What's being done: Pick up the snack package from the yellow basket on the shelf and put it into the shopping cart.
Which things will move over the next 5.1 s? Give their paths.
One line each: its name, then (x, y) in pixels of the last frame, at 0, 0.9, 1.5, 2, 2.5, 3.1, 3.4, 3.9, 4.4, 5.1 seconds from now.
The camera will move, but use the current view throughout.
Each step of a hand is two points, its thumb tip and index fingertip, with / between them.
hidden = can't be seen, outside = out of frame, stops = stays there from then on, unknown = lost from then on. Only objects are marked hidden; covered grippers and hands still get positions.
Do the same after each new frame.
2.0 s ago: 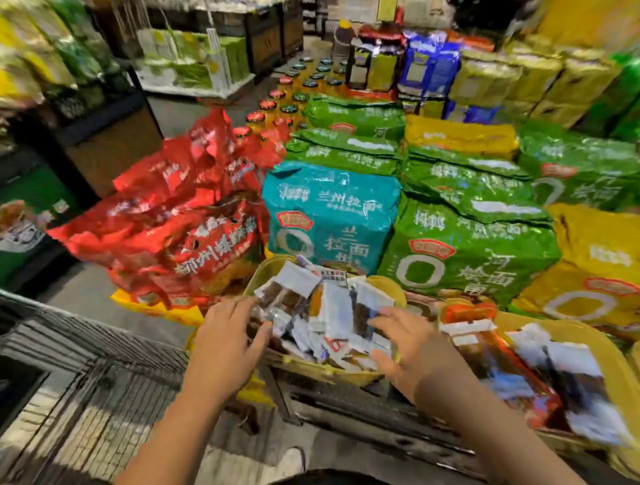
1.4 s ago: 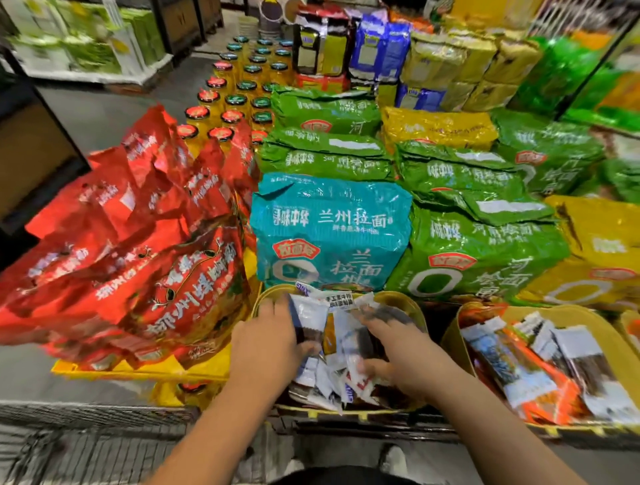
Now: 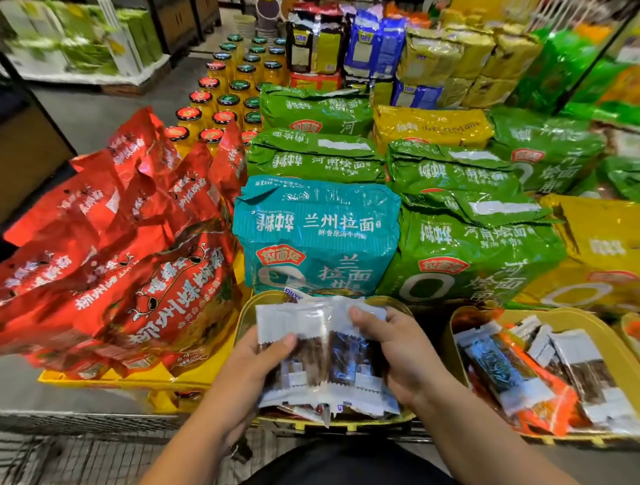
bunch of dark snack packets with white ends: (322, 355) (266, 348) (212, 344) (208, 333) (231, 339) (240, 328) (235, 339) (268, 440) outside outside
bunch of orange snack packets with printed label: (328, 334) (328, 334) (334, 321) (352, 335) (350, 346) (349, 309) (362, 344) (361, 372) outside outside
left hand: (295, 341)/(297, 320) (280, 358)/(264, 316) (231, 344)/(226, 311) (231, 329)/(221, 296) (248, 338)/(236, 300) (259, 327)/(250, 289) (254, 341)/(245, 300) (287, 435)/(244, 391) outside outside
right hand: (346, 313)/(343, 316) (331, 292)/(317, 294) (327, 327)/(333, 291) (352, 336)/(353, 319) (341, 338)/(358, 311) (356, 320)/(361, 300) (363, 321)/(373, 289) (355, 350)/(347, 322) outside outside

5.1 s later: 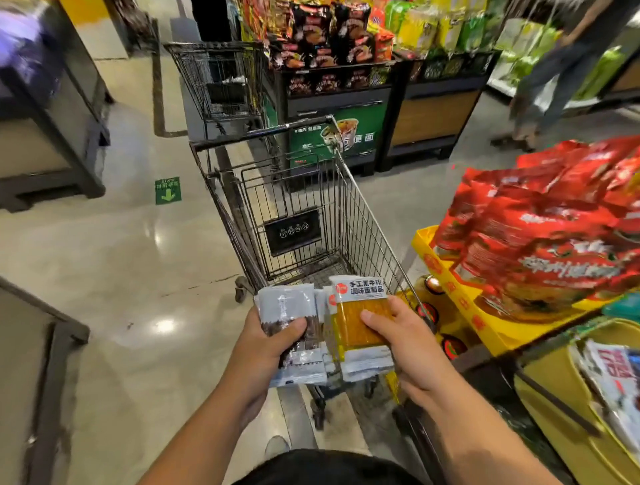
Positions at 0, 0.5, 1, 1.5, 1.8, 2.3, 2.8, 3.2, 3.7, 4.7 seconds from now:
bunch of dark snack packets with white ends: (293, 333) (287, 275) (308, 257) (282, 276) (276, 270) (273, 271) (277, 272) (270, 279) stops
bunch of orange snack packets with printed label: (361, 326) (362, 278) (355, 257) (341, 273) (335, 258) (337, 267) (336, 268) stops
left hand: (303, 322)/(289, 298) (295, 277)/(284, 267) (316, 267)/(300, 265) (288, 282)/(273, 284) (281, 275)/(265, 276) (277, 282)/(259, 272) (279, 286)/(273, 269) (284, 290)/(274, 283) (285, 298)/(275, 287) (276, 304)/(275, 295)
right hand: (363, 316)/(360, 299) (357, 270)/(359, 261) (350, 252)/(353, 249) (336, 269)/(344, 265) (331, 256)/(333, 253) (335, 266)/(338, 255) (334, 266)/(338, 255) (331, 260)/(332, 253) (327, 271)/(325, 260) (333, 276)/(326, 263)

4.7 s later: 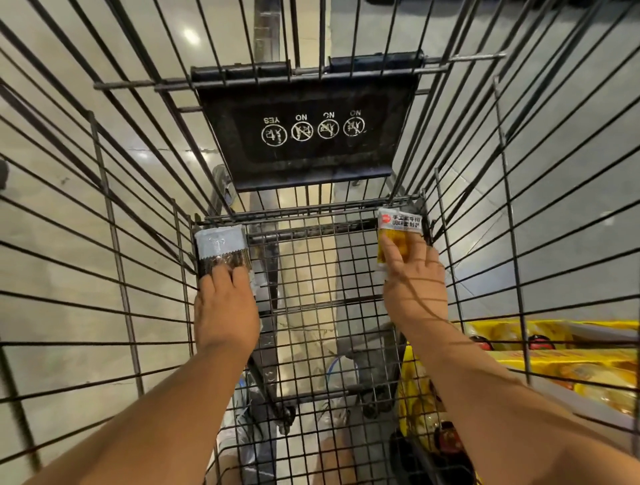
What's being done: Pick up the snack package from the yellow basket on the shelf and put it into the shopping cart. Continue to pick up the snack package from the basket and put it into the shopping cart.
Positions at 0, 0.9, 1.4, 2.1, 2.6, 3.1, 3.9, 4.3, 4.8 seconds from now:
left hand: (233, 302)/(239, 275) (250, 459)/(249, 371) unknown
right hand: (389, 272)/(388, 231) (369, 471)/(393, 385) unknown

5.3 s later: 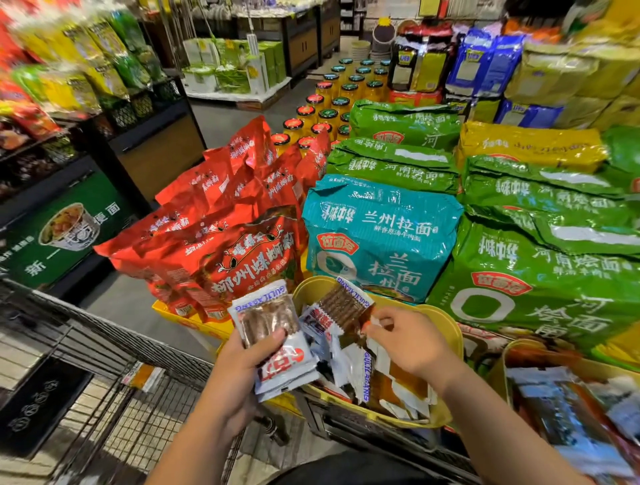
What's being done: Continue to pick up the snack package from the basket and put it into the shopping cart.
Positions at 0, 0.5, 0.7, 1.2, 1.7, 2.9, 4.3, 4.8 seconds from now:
bunch of brown Gulilabang stick packets: (274, 338) (265, 338) (275, 334) (260, 331) (338, 334) (259, 340) (199, 386) outside
bunch of orange snack packets with clear back: hidden hidden hidden hidden (411, 364) (333, 330) (277, 336) (91, 442)
left hand: (287, 337)/(282, 318) (270, 329)/(268, 316) (280, 324)/(278, 311) (269, 318)/(269, 308) (342, 353)/(339, 322) (272, 340)/(257, 330) (217, 394)/(201, 372) outside/(60, 469)
right hand: (364, 324)/(367, 318) (341, 313)/(340, 309) (352, 311)/(361, 299) (386, 310)/(390, 300) (405, 296)/(394, 294) (330, 335)/(322, 312) (272, 327)/(266, 301) (86, 429)/(91, 405)

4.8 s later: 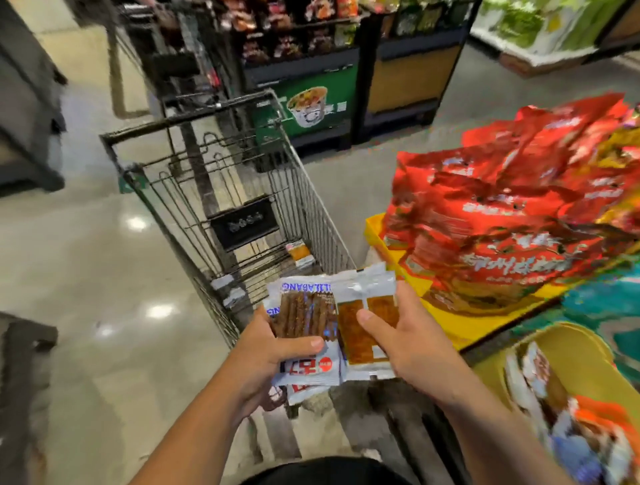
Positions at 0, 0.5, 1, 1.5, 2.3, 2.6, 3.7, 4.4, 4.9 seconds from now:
bunch of brown Gulilabang stick packets: (305, 333) (167, 304) (182, 287) (199, 260) (250, 288) (252, 291) (246, 283) (243, 276) (224, 285)
bunch of orange snack packets with clear back: (368, 325) (241, 284) (267, 253) (297, 246) (293, 239) (292, 246) (298, 251) stops
left hand: (329, 353)/(311, 311) (147, 291)/(150, 278) (169, 270)/(168, 260) (202, 240)/(194, 232) (248, 267)/(241, 265) (251, 271)/(245, 270) (246, 263)/(244, 261) (183, 239)/(154, 229) (174, 246)/(173, 234)
right hand: (357, 307)/(363, 290) (238, 272)/(238, 261) (264, 243)/(266, 240) (292, 242)/(292, 240) (291, 236)/(294, 226) (290, 252)/(293, 233) (261, 256)/(260, 267) (240, 271)/(244, 275) (220, 277)/(219, 271)

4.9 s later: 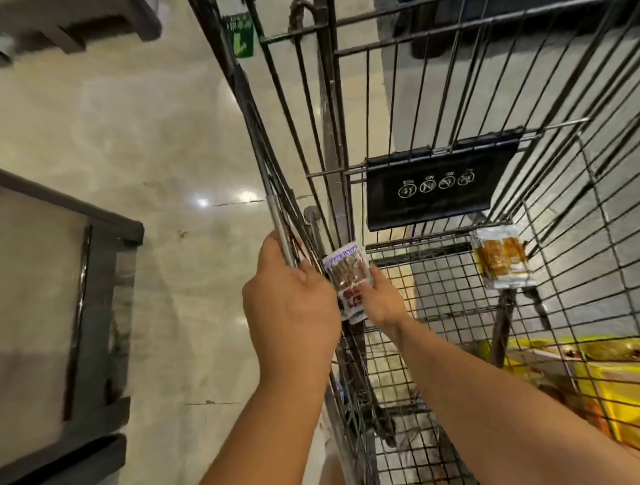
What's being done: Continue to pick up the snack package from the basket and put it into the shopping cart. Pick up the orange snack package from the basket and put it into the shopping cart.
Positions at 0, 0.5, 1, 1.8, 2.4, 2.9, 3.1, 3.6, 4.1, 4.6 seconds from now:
left hand: (302, 258)/(310, 242) (304, 260)/(318, 239) (312, 262)/(331, 228) (311, 250)/(286, 235) unknown
right hand: (356, 282)/(352, 266) (364, 282)/(373, 271) (377, 283)/(352, 302) (461, 409)/(475, 379) unknown

